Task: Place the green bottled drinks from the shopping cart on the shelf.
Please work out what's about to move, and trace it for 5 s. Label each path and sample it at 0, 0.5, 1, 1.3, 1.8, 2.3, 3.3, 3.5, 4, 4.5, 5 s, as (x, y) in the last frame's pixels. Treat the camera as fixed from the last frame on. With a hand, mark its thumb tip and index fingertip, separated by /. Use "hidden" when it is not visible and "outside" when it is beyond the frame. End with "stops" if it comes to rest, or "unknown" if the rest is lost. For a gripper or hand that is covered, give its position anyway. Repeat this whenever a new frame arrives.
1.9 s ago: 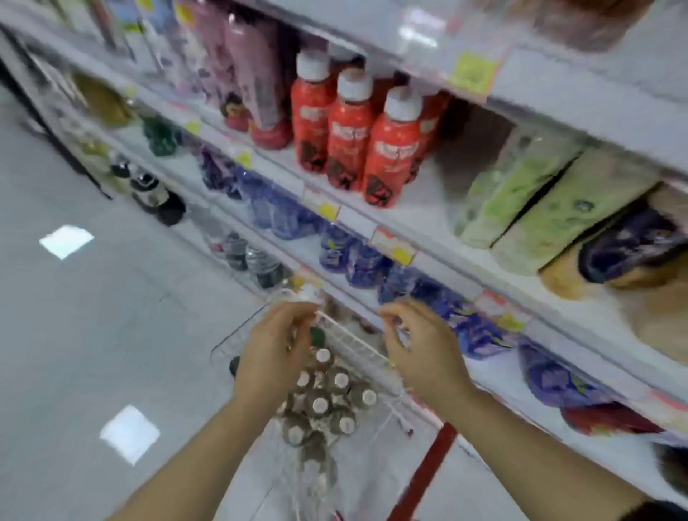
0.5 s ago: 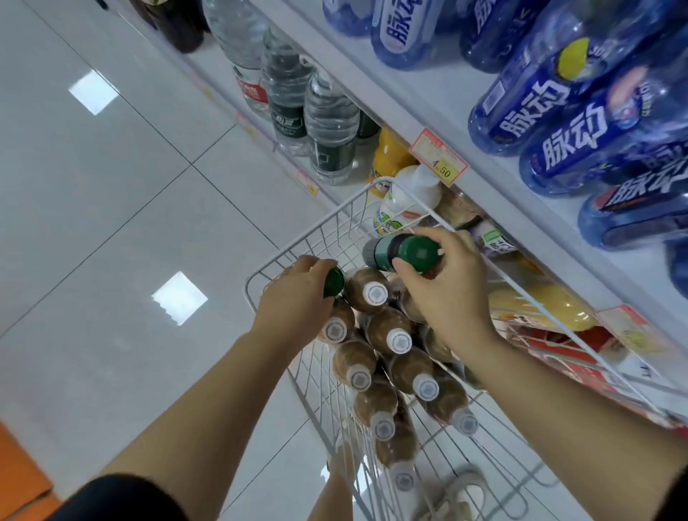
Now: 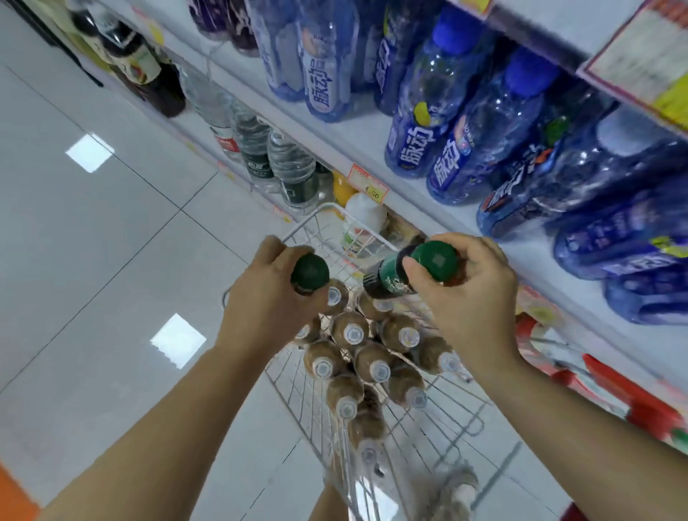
green-capped Starbucks coffee bottle: (260, 319) (260, 319) (260, 319) (260, 319) (260, 319) (260, 319) (260, 319) (260, 319) (260, 319) (260, 319) (266, 302)

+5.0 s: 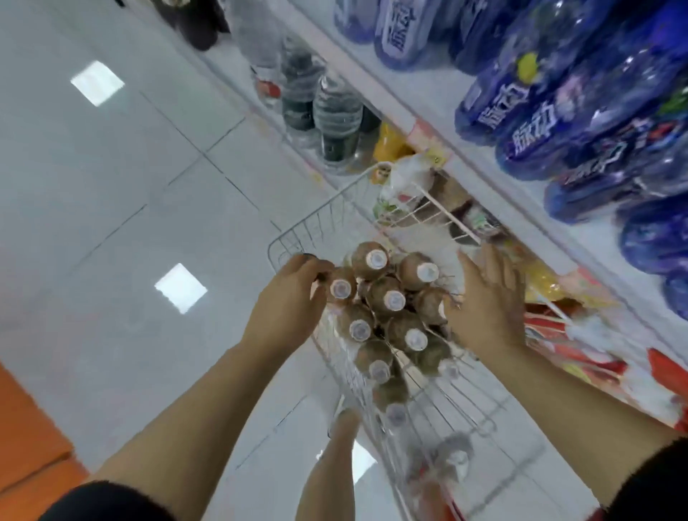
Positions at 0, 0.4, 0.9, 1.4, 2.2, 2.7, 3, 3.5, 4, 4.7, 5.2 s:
green-capped Starbucks coffee bottle: (331, 266) (313, 246) (419, 252) (504, 304) outside hidden hidden hidden hidden hidden hidden
brown latte bottle with white cap: (370, 260) (370, 260) (370, 260) (370, 260) (530, 294) hidden hidden hidden hidden hidden hidden
left hand: (324, 282)/(333, 263) (303, 272)/(315, 255) (427, 265)/(415, 216) (393, 259)/(381, 227) (607, 319)/(635, 268) unknown
right hand: (449, 299)/(461, 254) (451, 308)/(459, 268) (403, 308)/(422, 237) (463, 309)/(496, 276) outside unknown

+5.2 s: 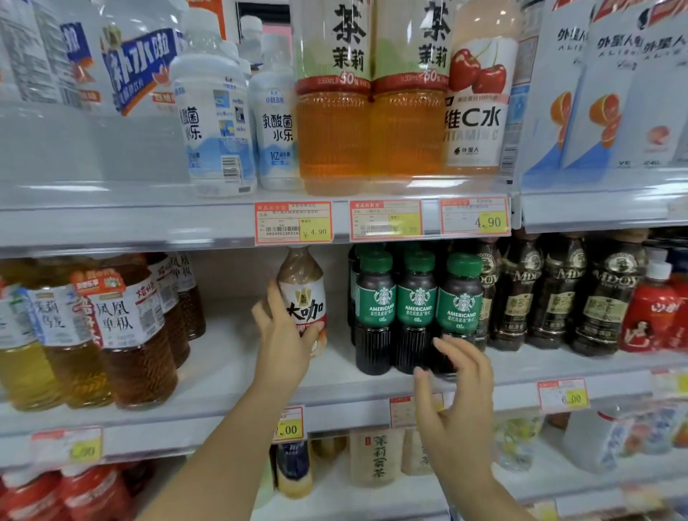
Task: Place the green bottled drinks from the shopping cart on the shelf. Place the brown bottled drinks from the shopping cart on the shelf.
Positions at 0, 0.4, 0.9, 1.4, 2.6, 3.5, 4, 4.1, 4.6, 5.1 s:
brown latte bottle with white cap: (302, 299) (293, 290) (291, 276) (272, 274) stops
left hand: (318, 324)/(271, 273) (306, 314)/(276, 277) (301, 296)/(279, 273) (249, 363)/(252, 344) (140, 472)/(163, 447) outside outside outside outside outside
right hand: (416, 364)/(430, 335) (339, 401)/(333, 379) (337, 400)/(333, 380) (275, 328)/(300, 294) (175, 482)/(156, 486) outside outside outside outside (197, 472)/(183, 461)

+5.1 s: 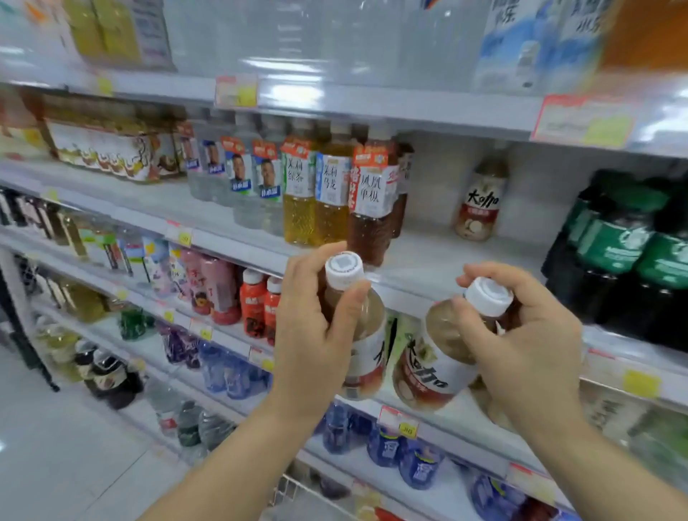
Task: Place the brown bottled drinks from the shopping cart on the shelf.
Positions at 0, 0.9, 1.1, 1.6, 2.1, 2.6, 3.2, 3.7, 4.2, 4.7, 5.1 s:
brown latte bottle with white cap: (446, 349) (503, 233) (498, 227) (488, 229) (487, 222) (476, 214) (476, 218) (480, 202) stops
brown latte bottle with white cap: (355, 328) (452, 213) (441, 212) (439, 216) (445, 211) (441, 200) (442, 203) (445, 189) stops
left hand: (358, 281)/(349, 246) (469, 183)/(462, 161) (464, 166)/(447, 143) (463, 225)/(421, 184) (443, 234)/(419, 206) (441, 218)/(421, 198) (441, 219)/(424, 197) (420, 241)/(433, 220) (199, 505)/(212, 490) outside outside
right hand: (447, 300)/(460, 279) (521, 198)/(524, 182) (512, 188)/(549, 165) (452, 256)/(500, 207) (460, 251)/(492, 235) (464, 237)/(484, 222) (465, 240)/(489, 224) (443, 252)/(447, 233) (283, 514)/(276, 502) outside outside

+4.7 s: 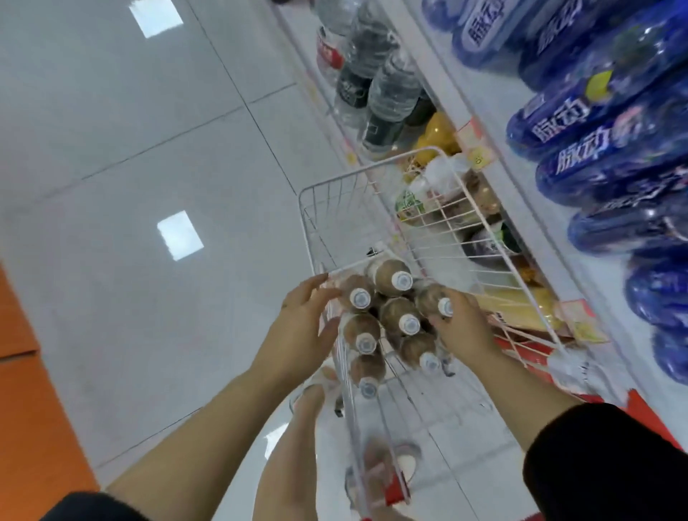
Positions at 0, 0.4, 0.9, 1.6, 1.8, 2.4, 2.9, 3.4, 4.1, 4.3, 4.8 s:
brown latte bottle with white cap: (433, 301) (459, 299) (534, 325) hidden hidden hidden hidden hidden hidden hidden hidden
left hand: (339, 312)/(344, 285) (365, 292)/(374, 268) (390, 285)/(406, 277) unknown
right hand: (430, 315)/(434, 291) (477, 311)/(470, 294) (525, 336)/(556, 327) unknown

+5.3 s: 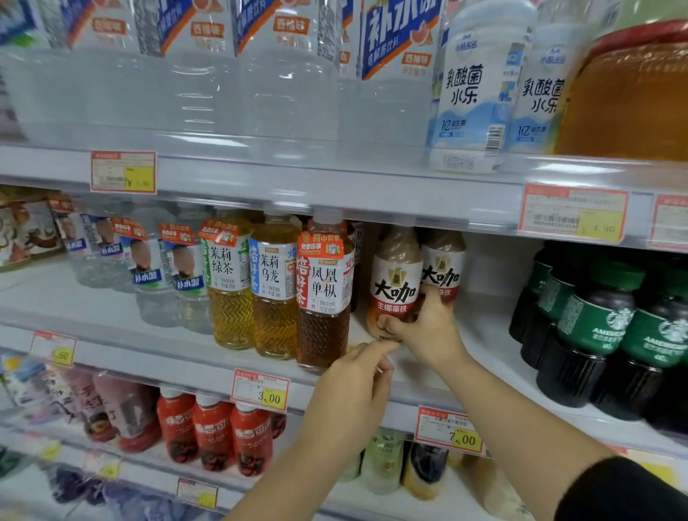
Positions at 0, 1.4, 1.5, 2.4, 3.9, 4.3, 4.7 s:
brown latte bottle with white cap: hidden outside outside outside (491, 320) (473, 307) (469, 298)
brown latte bottle with white cap: outside outside outside outside (414, 324) (409, 313) (412, 303)
left hand: (385, 366)/(402, 333) outside outside outside (423, 293)/(439, 252) (425, 237)/(414, 218) (444, 289)/(393, 235)
right hand: (381, 320)/(411, 289) outside outside outside (488, 270)/(502, 239) (451, 273)/(469, 246) (436, 330)/(460, 307)

